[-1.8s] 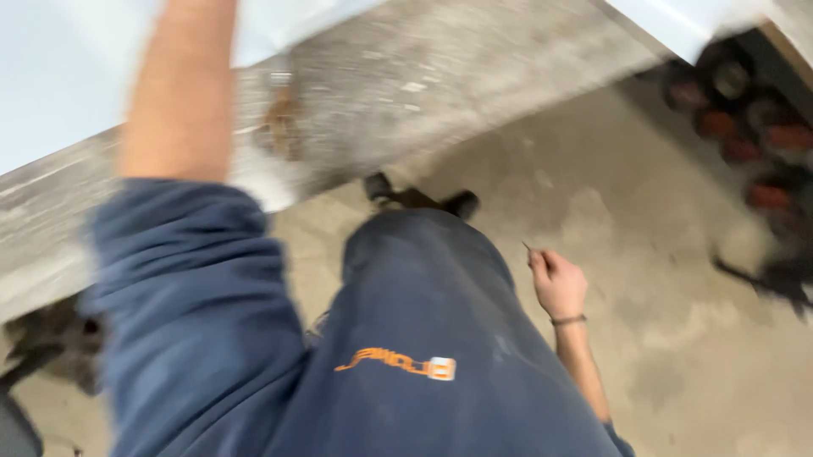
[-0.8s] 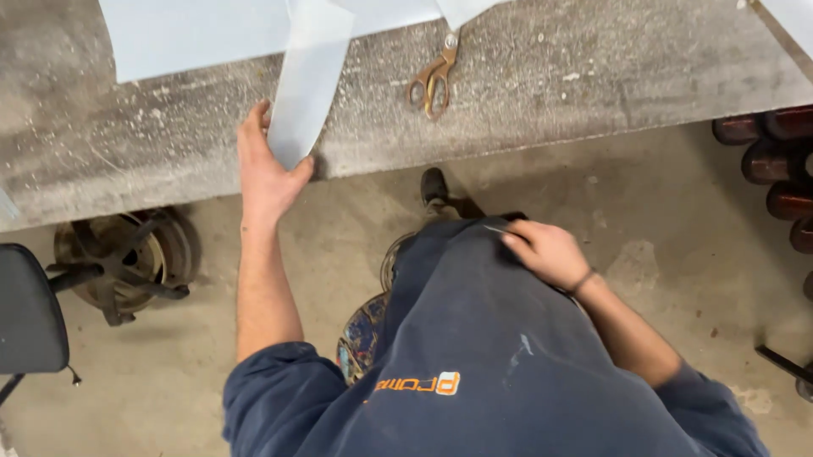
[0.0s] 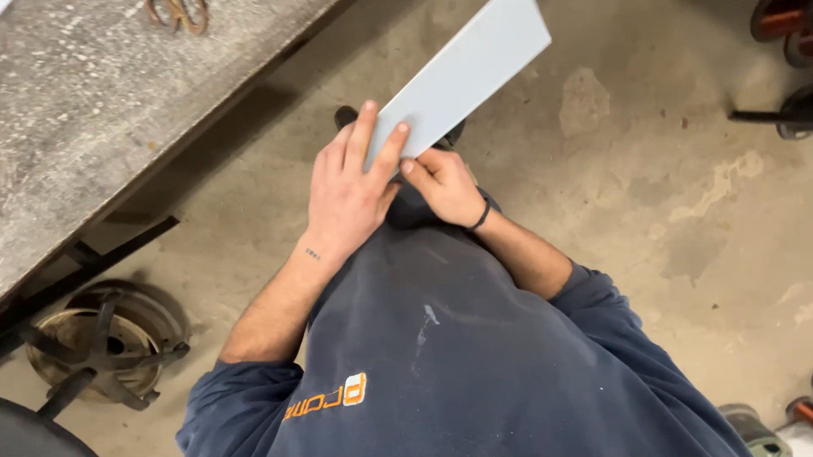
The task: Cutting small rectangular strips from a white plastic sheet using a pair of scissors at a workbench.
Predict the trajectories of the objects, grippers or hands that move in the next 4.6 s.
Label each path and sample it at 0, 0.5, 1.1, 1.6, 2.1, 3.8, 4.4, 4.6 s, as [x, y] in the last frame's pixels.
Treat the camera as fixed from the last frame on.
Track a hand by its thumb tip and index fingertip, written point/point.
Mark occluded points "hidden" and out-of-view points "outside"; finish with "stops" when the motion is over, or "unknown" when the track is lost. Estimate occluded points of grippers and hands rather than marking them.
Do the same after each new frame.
white plastic strip with marks: [457, 83] [442, 109] [443, 114] [459, 109] [424, 87] hidden [458, 97] [452, 88]
left hand: [395, 184]/[399, 124] [406, 184]/[411, 187] [392, 187]/[389, 210] [420, 178]/[422, 191] [404, 165]/[412, 189] unknown
right hand: [405, 165]/[395, 159] [430, 165]/[426, 185] [673, 59]/[664, 92] [454, 148]/[442, 164] [516, 105]/[509, 116] [425, 153]/[432, 148] [438, 138]/[419, 139] [424, 152]/[414, 147]

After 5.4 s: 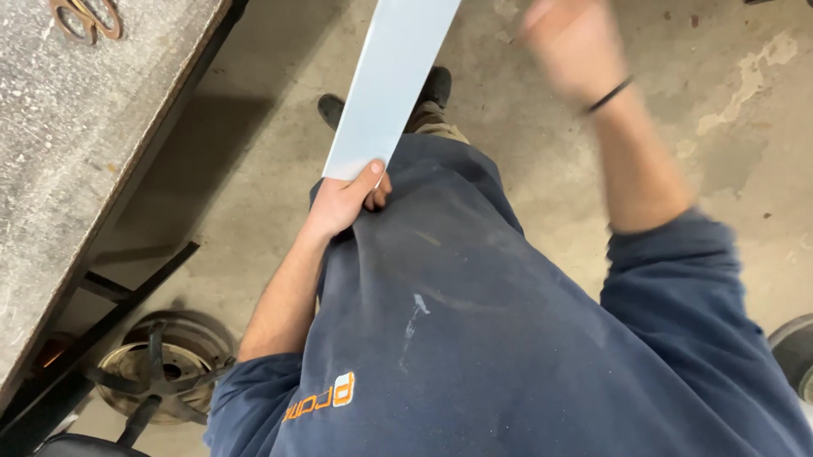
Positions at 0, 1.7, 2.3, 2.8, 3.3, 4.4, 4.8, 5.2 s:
white plastic strip with marks: [394, 74] [300, 127] [192, 118] [65, 108] [168, 211] [269, 199] [300, 196] [351, 176]
long white plastic strip: hidden hidden hidden [39, 8] [142, 140] [323, 158] [346, 125] [356, 125]
brass-handled scissors: [83, 15] [83, 15] [83, 15] [83, 15] [261, 93] [424, 155] [434, 173] [292, 70]
small thin metal blade: hidden hidden [438, 123] [340, 65] hidden hidden hidden hidden
dark maroon rag: hidden hidden hidden hidden hidden hidden outside [366, 53]
left hand: [381, 164]/[385, 187] [335, 114]/[319, 97] outside [132, 133]/outside [206, 219]/[124, 164] [297, 221]/[284, 145] [305, 224]/[305, 132] [337, 265]/[334, 181]
right hand: [507, 51]/[503, 62] [400, 168]/[422, 159] [437, 129]/[447, 125] [350, 81]/[343, 64] [277, 223]/[235, 177] [437, 175]/[436, 168] [423, 180]/[441, 169] [348, 78]/[352, 38]

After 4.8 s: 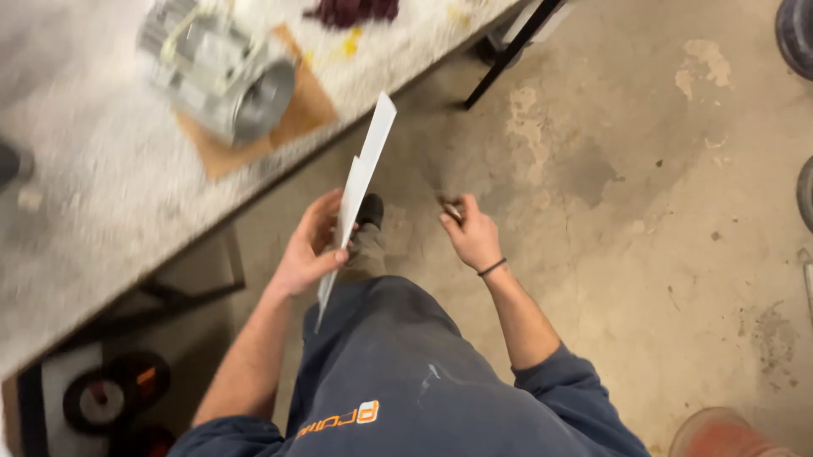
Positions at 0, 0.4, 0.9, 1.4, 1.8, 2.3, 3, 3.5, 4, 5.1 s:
white plastic strip with marks: [343, 235] [374, 208] [255, 225] [243, 230] [285, 206] [303, 177] [384, 276] [368, 313] [343, 308] [354, 309]
long white plastic strip: [363, 178] [369, 175] [230, 189] [225, 245] [243, 243] [252, 131] hidden hidden hidden hidden
brass-handled scissors: [451, 209] [327, 162] [357, 127] [417, 55] [418, 100] [461, 140] [440, 176] [416, 207] [432, 258] [410, 265]
dark maroon rag: [353, 10] [360, 125] [381, 127] [440, 62] [466, 20] hidden hidden hidden hidden hidden
white and green calculator: hidden [433, 21] [447, 56] outside outside hidden hidden hidden hidden hidden
open white notebook: hidden [567, 19] [555, 123] [609, 64] outside stops
green plastic ruler: hidden outside [545, 45] outside outside hidden hidden hidden hidden hidden
left hand: [350, 253]/[338, 193] [381, 279]/[365, 220] [260, 238]/[233, 212] [257, 255]/[228, 211] [247, 231]/[218, 194] [311, 158]/[311, 138] [388, 258]/[375, 234] [436, 277]/[424, 252] [392, 249]/[405, 242] [395, 242]/[405, 231]
right hand: [442, 215]/[454, 203] [355, 145]/[349, 118] [381, 117]/[381, 96] [463, 47]/[447, 14] [461, 105]/[468, 95] [514, 146]/[506, 126] [452, 218]/[466, 203] [436, 242]/[444, 222] [467, 299]/[466, 261] [448, 299]/[455, 268]

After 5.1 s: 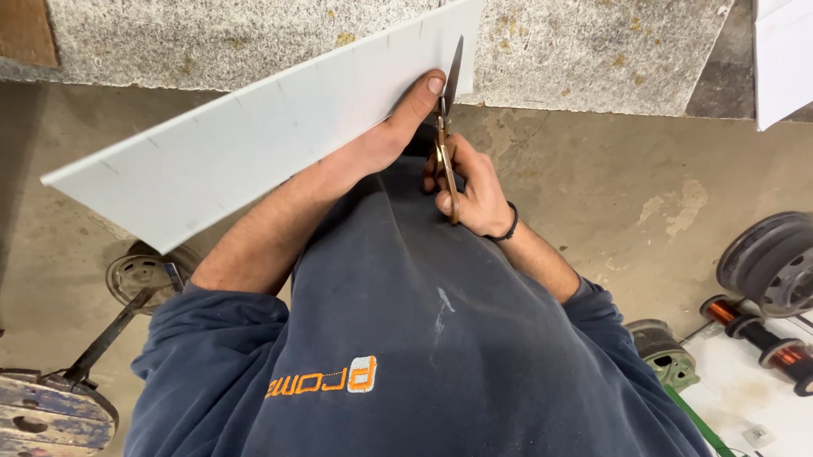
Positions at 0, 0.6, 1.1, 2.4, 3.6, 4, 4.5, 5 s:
white plastic strip with marks: [273, 127] [276, 125] [274, 116] [277, 115] [298, 101] [297, 100] [302, 105] [303, 105]
brass-handled scissors: [443, 127] [440, 125] [442, 123] [461, 81] [447, 127] [447, 124] stops
left hand: [440, 81]/[439, 76] [429, 84]/[435, 84] [429, 84]/[432, 101] [433, 117]/[435, 133] [429, 87]/[429, 87] [432, 85]/[432, 83] stops
right hand: [439, 200]/[438, 167] [434, 195]/[442, 171] [428, 191]/[441, 172] [442, 160]/[446, 144] [435, 205]/[447, 164] [437, 202]/[448, 164] [432, 195]/[446, 167] [433, 194]/[444, 167]

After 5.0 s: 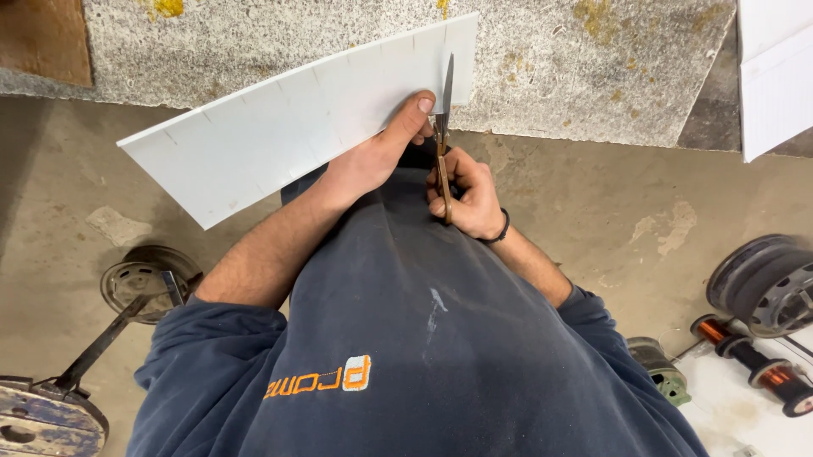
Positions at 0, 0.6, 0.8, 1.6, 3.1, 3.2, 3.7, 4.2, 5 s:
white plastic strip with marks: [309, 122] [311, 129] [308, 127] [335, 144] [332, 116] [334, 117] [330, 119] [328, 126] [351, 158]
brass-handled scissors: [442, 137] [446, 130] [444, 130] [491, 87] [441, 142] [441, 141] [439, 140] [447, 133] [494, 84]
small white plastic piece: hidden [466, 80] [464, 81] [487, 51] stops
left hand: [426, 105]/[432, 103] [433, 121]/[428, 136] [429, 122]/[427, 134] [440, 180]/[442, 153] [420, 106]/[428, 117] [419, 105]/[428, 115] [416, 105]/[425, 109] [427, 126]/[429, 140] [431, 176]/[432, 140]
right hand: [430, 207]/[441, 183] [437, 201]/[437, 175] [431, 194]/[438, 177] [454, 154]/[463, 124] [434, 209]/[438, 178] [432, 208]/[439, 181] [425, 201]/[439, 186] [437, 199]/[442, 181] [449, 139]/[466, 129]

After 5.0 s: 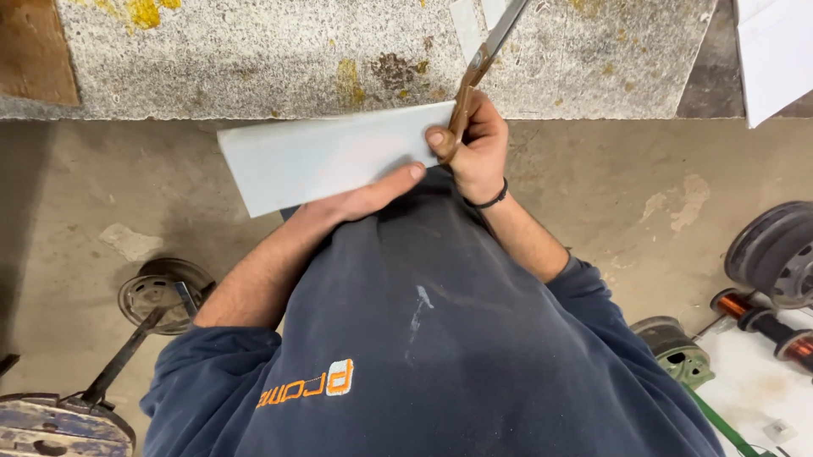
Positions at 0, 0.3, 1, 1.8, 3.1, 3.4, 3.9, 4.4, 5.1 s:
white plastic strip with marks: [337, 159] [285, 114] [319, 115] [321, 114] [310, 108] [298, 100] [305, 107] [324, 126] [306, 99]
brass-handled scissors: [475, 74] [445, 114] [421, 136] [422, 139] [419, 133] [414, 132] [421, 130] [452, 101] [424, 142]
left hand: [417, 172]/[416, 135] [373, 108]/[374, 115] [404, 108]/[406, 106] [402, 104]/[407, 113] [393, 104]/[403, 114] [389, 105]/[394, 114] [404, 116]/[409, 133] [412, 136]/[413, 149] [373, 100]/[379, 113]
right hand: [434, 133]/[452, 122] [445, 182]/[431, 147] [420, 209]/[423, 176] [422, 210]/[424, 176] [411, 195]/[425, 181] [411, 199]/[423, 186] [415, 195]/[423, 181] [435, 172]/[435, 152] [428, 210]/[418, 172]

